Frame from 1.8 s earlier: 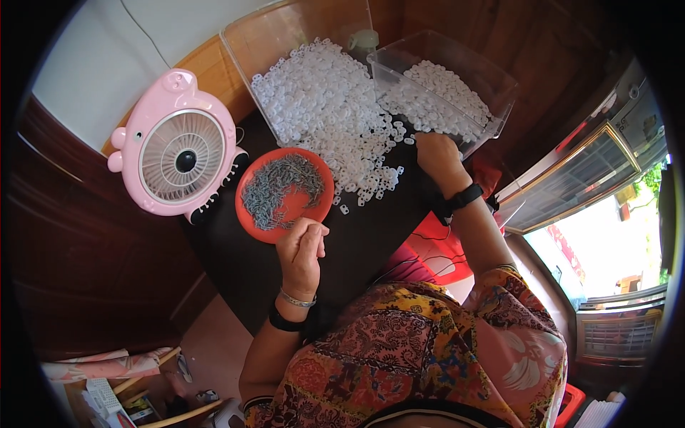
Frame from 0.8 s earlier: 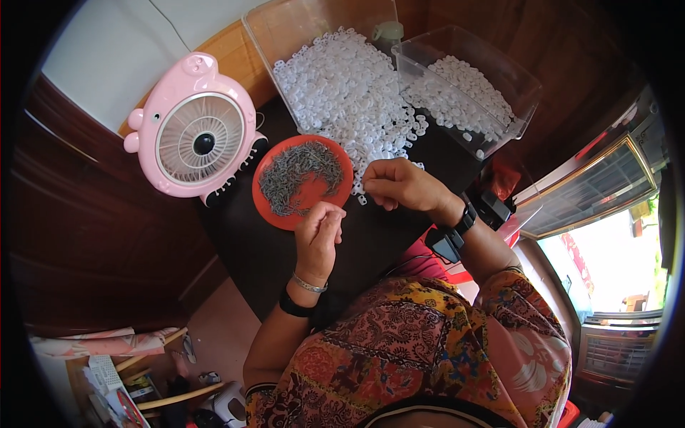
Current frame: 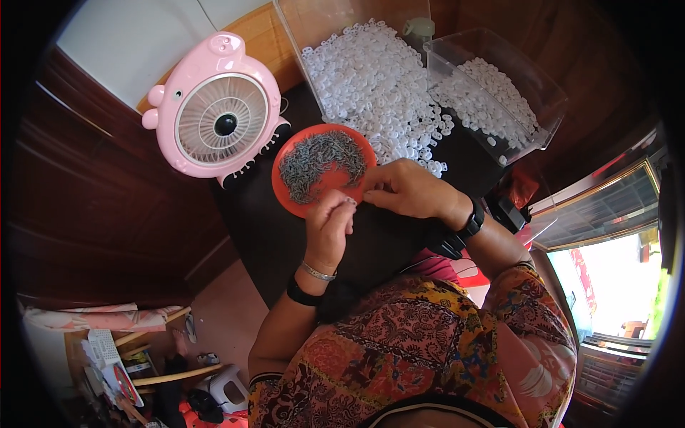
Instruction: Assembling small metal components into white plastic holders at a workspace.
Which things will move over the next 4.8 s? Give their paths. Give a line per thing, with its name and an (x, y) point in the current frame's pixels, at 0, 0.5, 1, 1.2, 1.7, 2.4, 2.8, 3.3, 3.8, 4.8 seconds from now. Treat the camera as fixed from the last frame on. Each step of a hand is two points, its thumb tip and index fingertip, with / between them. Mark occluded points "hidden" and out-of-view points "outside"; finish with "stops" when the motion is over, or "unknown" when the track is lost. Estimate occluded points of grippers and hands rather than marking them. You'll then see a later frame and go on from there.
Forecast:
white plastic holder: (352, 202) (301, 182) (302, 182) (304, 182) (314, 184) (332, 193) (331, 193) (328, 194) (326, 194) (339, 197)
small metal pin: hidden hidden hidden hidden hidden hidden hidden hidden (328, 188) (342, 191)
left hand: (348, 202)/(351, 212) (297, 183)/(306, 189) (302, 183)/(308, 190) (302, 183)/(308, 189) (310, 186)/(317, 192) (331, 194)/(335, 204) (329, 194)/(334, 205) (330, 195)/(334, 208) (325, 193)/(329, 204) (336, 197)/(340, 209)
right hand: (370, 197)/(369, 192) (330, 186)/(328, 184) (330, 182)/(330, 180) (331, 181)/(331, 179) (331, 160)/(328, 159) (330, 177)/(335, 188) (332, 179)/(332, 187) (329, 189)/(332, 193) (380, 141)/(379, 143) (421, 165)/(422, 156)

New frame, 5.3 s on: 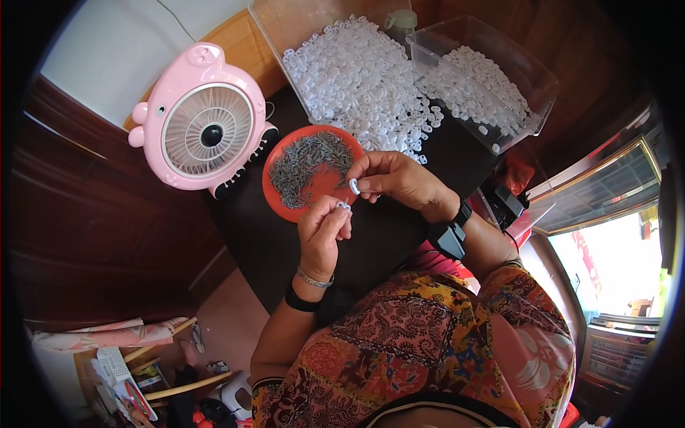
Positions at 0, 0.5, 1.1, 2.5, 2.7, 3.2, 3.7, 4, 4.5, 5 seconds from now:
white plastic holder: (354, 186) (338, 193) (338, 188) (341, 201) (339, 205) (341, 211) (383, 151) (410, 112) (454, 50) hidden
right hand: (361, 185)/(353, 179) (347, 197)/(335, 187) (347, 191)/(339, 183) (347, 212)/(342, 198) (345, 222)/(339, 202) (343, 222)/(338, 203) (345, 223)/(343, 208) (344, 226)/(341, 210) (451, 59)/(452, 39) (425, 156)/(426, 150)

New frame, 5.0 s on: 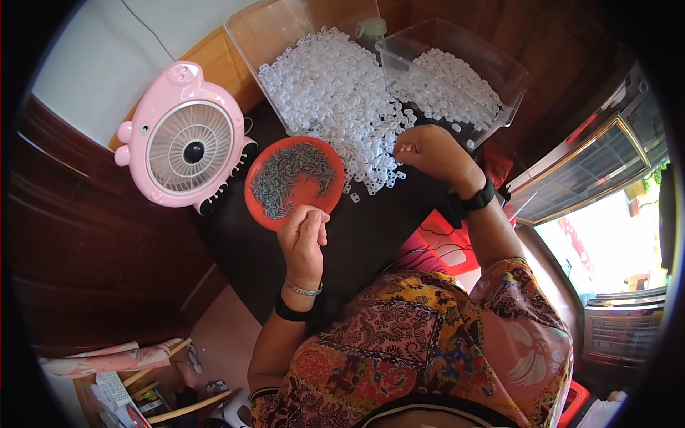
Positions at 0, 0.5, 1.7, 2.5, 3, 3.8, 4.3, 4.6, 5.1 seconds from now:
white plastic holder: hidden hidden hidden (270, 194) (296, 200) (259, 197) (265, 197) (268, 197) (275, 196)
left hand: (313, 211)/(328, 220) (316, 211)/(329, 220) (327, 203)/(336, 213) (270, 194)/(275, 200) (296, 200)/(299, 208) (259, 200)/(263, 203) unknown
right hand: (401, 158)/(402, 152) (401, 173)/(403, 168) (342, 211)/(337, 202) (297, 195)/(305, 186) (313, 190)/(314, 183) (295, 204)/(291, 201) (309, 173)/(308, 172) (316, 181)/(315, 179) (313, 188)/(313, 186)

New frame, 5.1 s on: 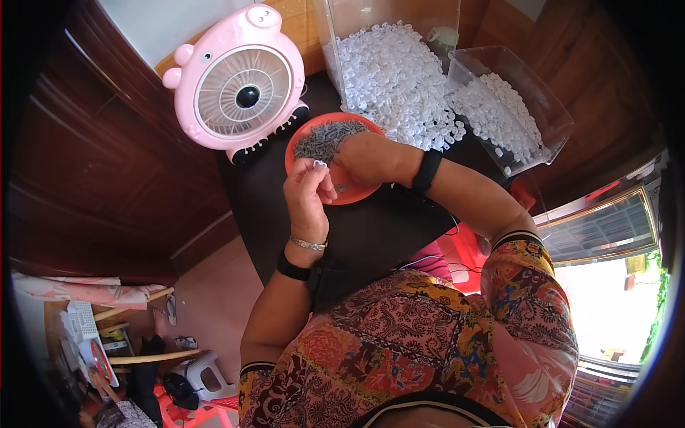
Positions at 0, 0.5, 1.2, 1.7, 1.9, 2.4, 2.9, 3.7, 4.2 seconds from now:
white plastic holder: (320, 164) (346, 176) (348, 181) (347, 182) (348, 184) (349, 183) (350, 182) (349, 183) (330, 176)
white plastic holder: hidden hidden hidden hidden hidden hidden hidden (386, 152) (341, 174)
left hand: (319, 165)/(322, 171) (345, 177)/(348, 185) (345, 182)/(348, 193) (347, 182)/(348, 194) (349, 184)/(348, 199) (348, 184)/(349, 195) (347, 182)/(348, 193) (342, 182)/(348, 191) (322, 177)/(333, 185)
right hand: (352, 169)/(353, 167) (359, 160)/(354, 158) (354, 172)/(352, 179) (354, 173)/(355, 180) (353, 176)/(357, 182) (359, 178)/(356, 174) (434, 142)/(431, 134) (390, 151)/(381, 148) (348, 176)/(339, 173)

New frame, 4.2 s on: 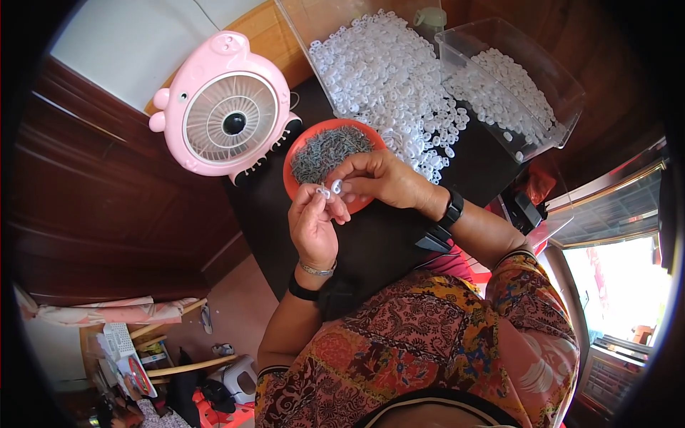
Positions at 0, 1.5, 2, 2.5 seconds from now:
white plastic holder: (323, 192) (337, 193) hidden hidden
left hand: (315, 193)/(328, 199) (335, 192)/(336, 207) stops
right hand: (343, 187)/(335, 185) (346, 179)/(340, 176) (344, 197)/(340, 187) (345, 210)/(340, 190)

